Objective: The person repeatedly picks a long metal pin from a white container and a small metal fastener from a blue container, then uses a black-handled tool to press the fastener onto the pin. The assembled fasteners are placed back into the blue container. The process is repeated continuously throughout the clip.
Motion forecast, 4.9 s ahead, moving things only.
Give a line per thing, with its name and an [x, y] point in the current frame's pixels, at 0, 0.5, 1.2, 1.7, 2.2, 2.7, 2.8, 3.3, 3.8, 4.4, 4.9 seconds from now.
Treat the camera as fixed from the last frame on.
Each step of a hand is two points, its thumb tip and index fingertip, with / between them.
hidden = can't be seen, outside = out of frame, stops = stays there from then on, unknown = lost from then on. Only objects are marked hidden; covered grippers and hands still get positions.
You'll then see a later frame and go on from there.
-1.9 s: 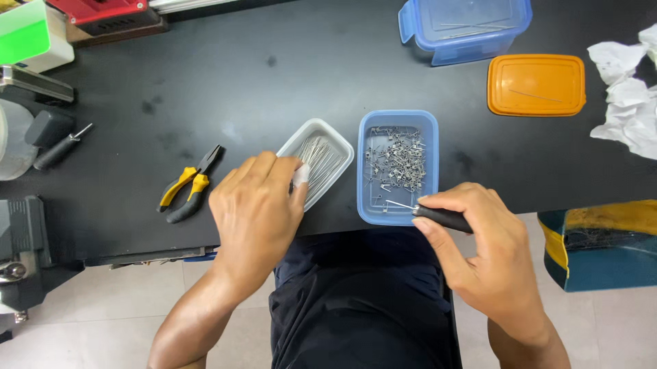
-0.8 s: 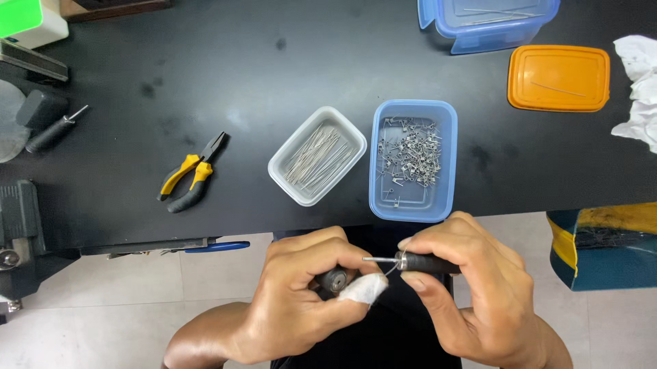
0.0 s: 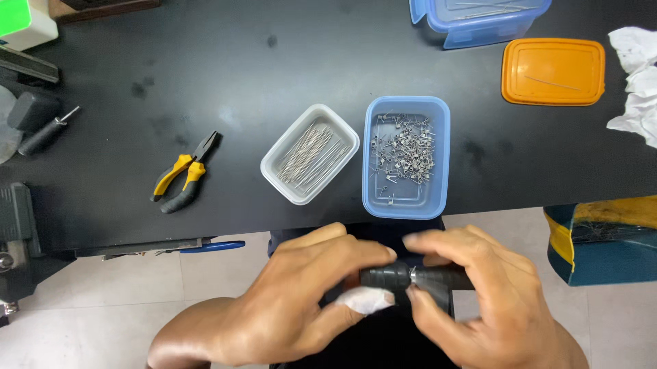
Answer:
black-handled tool with thin metal tip: [435, 278] [437, 294] hidden hidden [456, 302] [494, 212] [478, 218] [433, 216] [410, 233] [413, 266] [439, 278]
black cylindrical winding tool: [382, 278] [383, 291] [393, 306] [401, 307] [401, 303] [299, 180] [302, 185] [315, 215] [330, 250] [377, 275] [403, 283]
thin metal pin: hidden hidden hidden hidden hidden hidden hidden hidden [383, 236] [398, 276] [413, 315]
left hand: [377, 295]/[385, 266] [381, 313]/[382, 277] [387, 323]/[408, 276] [387, 318]/[412, 276] [398, 304]/[421, 287] [315, 185]/[314, 159] [310, 170]/[303, 153] [311, 163]/[295, 162] [371, 245]/[367, 242] [380, 290]/[401, 232] [383, 297]/[400, 266]
right hand: [414, 279]/[420, 245] [422, 307]/[408, 272] [433, 324]/[401, 276] [437, 330]/[406, 279] [445, 314]/[439, 281] [470, 213]/[481, 200] [457, 219]/[467, 205] [413, 221]/[425, 202] [396, 240]/[407, 218] [390, 265]/[412, 249] [422, 289]/[413, 220]

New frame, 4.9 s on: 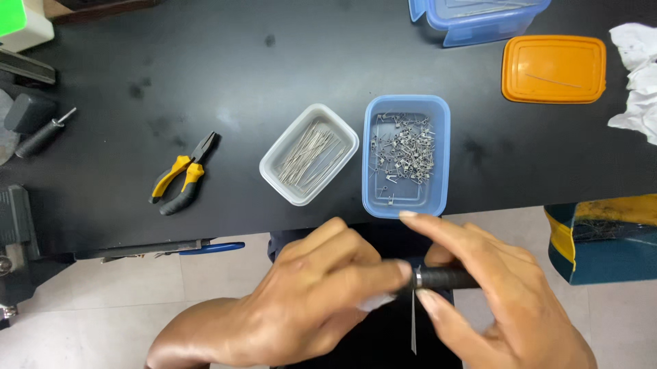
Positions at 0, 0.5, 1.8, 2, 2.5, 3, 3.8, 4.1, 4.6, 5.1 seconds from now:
black-handled tool with thin metal tip: [439, 278] [438, 279] [454, 301] [456, 299] [469, 243] [459, 204] [429, 200] [414, 235] [412, 261] [432, 277]
black cylindrical winding tool: [403, 284] [387, 283] [392, 289] [395, 293] [367, 238] [341, 226] [302, 207] [330, 249] [382, 267] [396, 282]
thin metal pin: [414, 316] [419, 318] [419, 282] [423, 307] hidden hidden hidden hidden hidden hidden
thin metal pin: hidden hidden hidden hidden hidden hidden hidden [388, 237] [398, 275] [410, 321]
left hand: [383, 298]/[400, 266] [383, 305]/[391, 267] [395, 313]/[403, 273] [399, 315]/[415, 277] [372, 258]/[378, 226] [302, 161]/[294, 165] [329, 178]/[325, 179] [373, 244]/[372, 240] [379, 289]/[402, 222] [372, 293]/[388, 266]
right hand: [422, 289]/[412, 220] [430, 292]/[413, 246] [436, 324]/[406, 289] [441, 307]/[442, 274] [452, 254]/[453, 231] [437, 205]/[450, 191] [410, 208]/[423, 186] [401, 243]/[412, 218] [386, 262]/[409, 243] [416, 285]/[413, 224]

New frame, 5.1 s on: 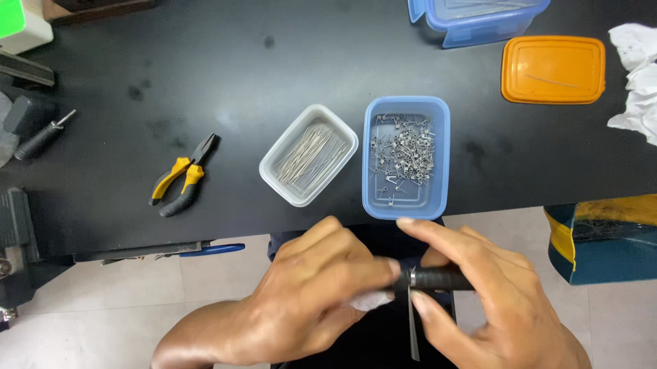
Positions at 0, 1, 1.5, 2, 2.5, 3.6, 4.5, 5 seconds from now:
black-handled tool with thin metal tip: [434, 278] [443, 294] [450, 298] [458, 305] [493, 215] [434, 263] [447, 291] [440, 302]
black cylindrical winding tool: [398, 284] [412, 299] [403, 285] [397, 303] [328, 212] [343, 281] [404, 285] [408, 292]
thin metal pin: [413, 323] [424, 322] [426, 312] [423, 308] hidden hidden hidden hidden
thin metal pin: hidden hidden hidden hidden hidden [403, 270] [419, 264] [425, 260]
left hand: [374, 295]/[391, 268] [381, 306]/[400, 281] [399, 323]/[413, 286] [401, 321]/[416, 280] [346, 225]/[352, 199] [385, 280]/[381, 276] [381, 275]/[367, 280] [392, 293]/[383, 292]
right hand: [418, 286]/[415, 224] [437, 303]/[413, 255] [448, 305]/[425, 253] [436, 311]/[445, 282] [464, 226]/[472, 211] [424, 274]/[424, 244] [419, 272]/[444, 259] [418, 281]/[431, 282]

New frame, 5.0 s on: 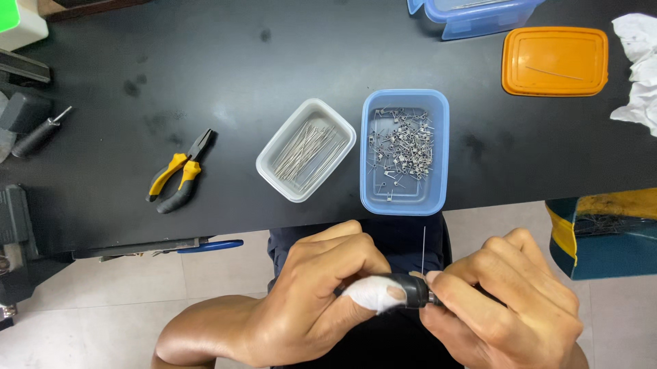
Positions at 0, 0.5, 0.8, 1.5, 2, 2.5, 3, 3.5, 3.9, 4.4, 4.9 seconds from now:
black-handled tool with thin metal tip: [438, 299] [443, 306] [456, 301] [454, 304] [454, 305] [458, 312] [454, 307] [479, 216] [437, 210] [422, 220] [421, 262]
black cylindrical winding tool: [406, 289] [404, 298] [403, 303] [387, 307] [390, 301] [395, 302] [396, 314] [361, 282] [339, 262] [316, 241] [347, 272]
thin metal pin: [423, 256] [433, 252] [434, 341] [415, 270] [418, 281] [422, 292] hidden hidden hidden hidden hidden
thin metal pin: hidden hidden hidden hidden hidden hidden hidden hidden hidden [376, 223] [398, 267]
left hand: [389, 290]/[381, 289] [399, 314]/[383, 294] [395, 309]/[411, 315] [382, 326]/[402, 287] [390, 319]/[394, 279] [401, 327]/[405, 289] [393, 314]/[418, 290] [307, 170]/[302, 147] [309, 154]/[296, 155] [358, 228]/[356, 224] [383, 275]/[382, 251]
right hand: [417, 278]/[429, 279] [420, 297]/[426, 280] [434, 311]/[422, 245] [423, 327]/[396, 287] [417, 325]/[393, 284] [414, 319]/[397, 299] [448, 320]/[433, 285] [459, 215]/[468, 202] [418, 217]/[430, 196] [403, 227]/[417, 203] [399, 270]/[409, 245]

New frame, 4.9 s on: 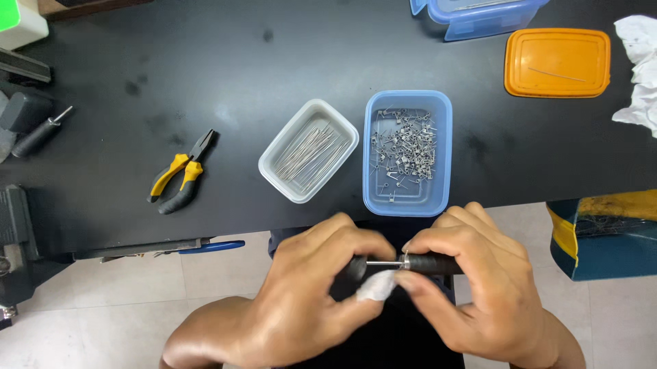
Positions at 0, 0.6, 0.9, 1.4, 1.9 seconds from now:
black-handled tool with thin metal tip: [424, 263] [446, 278] [428, 284] [423, 286] [437, 266]
black cylindrical winding tool: [350, 274] [394, 279] [390, 281] [386, 284] [370, 265]
thin metal pin: [400, 269] [423, 239] [412, 311] [403, 301] [397, 242]
left hand: [386, 277]/[385, 253] [384, 293]/[391, 268] [385, 298]/[401, 284] [384, 306]/[392, 252] [373, 276]/[386, 249]
right hand: [402, 272]/[411, 247] [420, 267]/[435, 245] [423, 291]/[387, 249] [432, 286]/[391, 251] [422, 287]/[385, 253]

